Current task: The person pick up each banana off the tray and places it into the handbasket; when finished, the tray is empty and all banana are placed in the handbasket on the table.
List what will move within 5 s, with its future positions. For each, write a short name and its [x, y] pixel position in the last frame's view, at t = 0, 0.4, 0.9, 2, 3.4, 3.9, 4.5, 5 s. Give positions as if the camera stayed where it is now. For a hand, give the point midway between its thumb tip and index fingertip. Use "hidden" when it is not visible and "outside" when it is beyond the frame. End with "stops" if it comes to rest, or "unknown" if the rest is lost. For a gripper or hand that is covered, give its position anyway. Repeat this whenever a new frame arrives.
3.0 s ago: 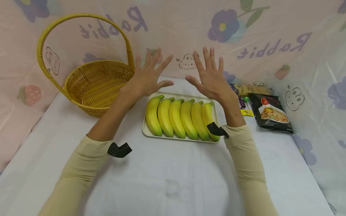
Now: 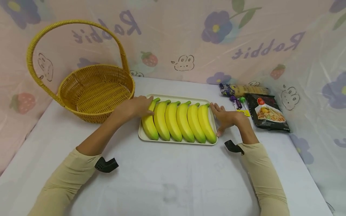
yellow banana with green tips: [148, 121] [148, 120] [148, 120] [147, 105] [105, 78] [94, 78] [94, 85] [90, 85]
left hand: [154, 104] [154, 104] [152, 107] [156, 92] [112, 68] [99, 71] [99, 79] [91, 84]

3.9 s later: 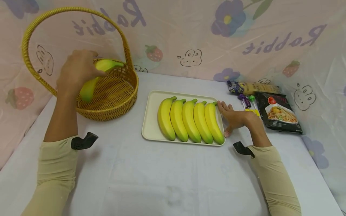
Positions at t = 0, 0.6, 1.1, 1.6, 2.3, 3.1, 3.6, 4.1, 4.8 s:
yellow banana with green tips: [96, 73] [95, 80] [92, 81] stops
left hand: [101, 65] [101, 74] [93, 79] [92, 80] [94, 77] [100, 68] [113, 65] [134, 70] [161, 90]

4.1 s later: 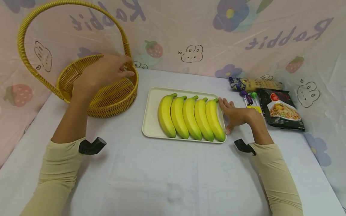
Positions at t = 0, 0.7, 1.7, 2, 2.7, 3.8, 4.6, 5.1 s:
yellow banana with green tips: [164, 114] [164, 114] [164, 114] [164, 115] [162, 114] [157, 104] [149, 94] [136, 80]
left hand: [134, 67] [161, 87] [171, 107] [171, 109] [170, 112] [168, 101] [160, 92] [147, 70]

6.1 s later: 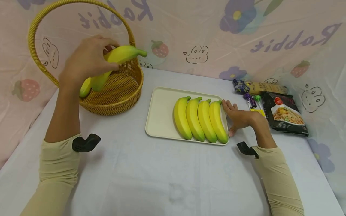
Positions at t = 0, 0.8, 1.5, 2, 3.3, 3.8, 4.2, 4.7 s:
yellow banana with green tips: [111, 61] [102, 72] [101, 80] stops
left hand: [117, 55] [108, 67] [104, 76] [102, 80] [107, 75] [113, 71] [130, 74] [148, 78]

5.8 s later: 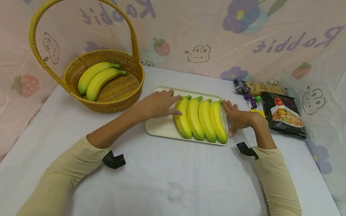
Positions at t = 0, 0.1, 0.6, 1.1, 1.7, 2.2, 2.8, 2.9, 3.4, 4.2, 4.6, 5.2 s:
yellow banana with green tips: [181, 116] [181, 116] [179, 116] [176, 115] [176, 115] [179, 115] [177, 108] [176, 107] [174, 104] [169, 100] [167, 97] [160, 90]
left hand: [184, 107] [184, 109] [185, 112] [183, 112] [182, 113] [186, 112] [187, 110] [186, 109] [184, 101] [181, 95] [179, 92] [172, 85]

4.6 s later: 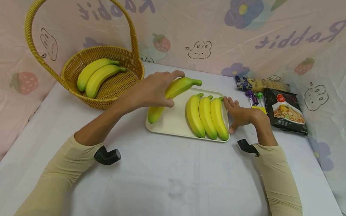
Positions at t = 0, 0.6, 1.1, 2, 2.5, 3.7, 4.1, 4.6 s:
yellow banana with green tips: [167, 94] [160, 87] [143, 71] [114, 67] [111, 75] [112, 80] stops
left hand: [180, 89] [173, 83] [156, 65] [123, 61] [120, 69] [116, 81] [116, 79] [130, 66]

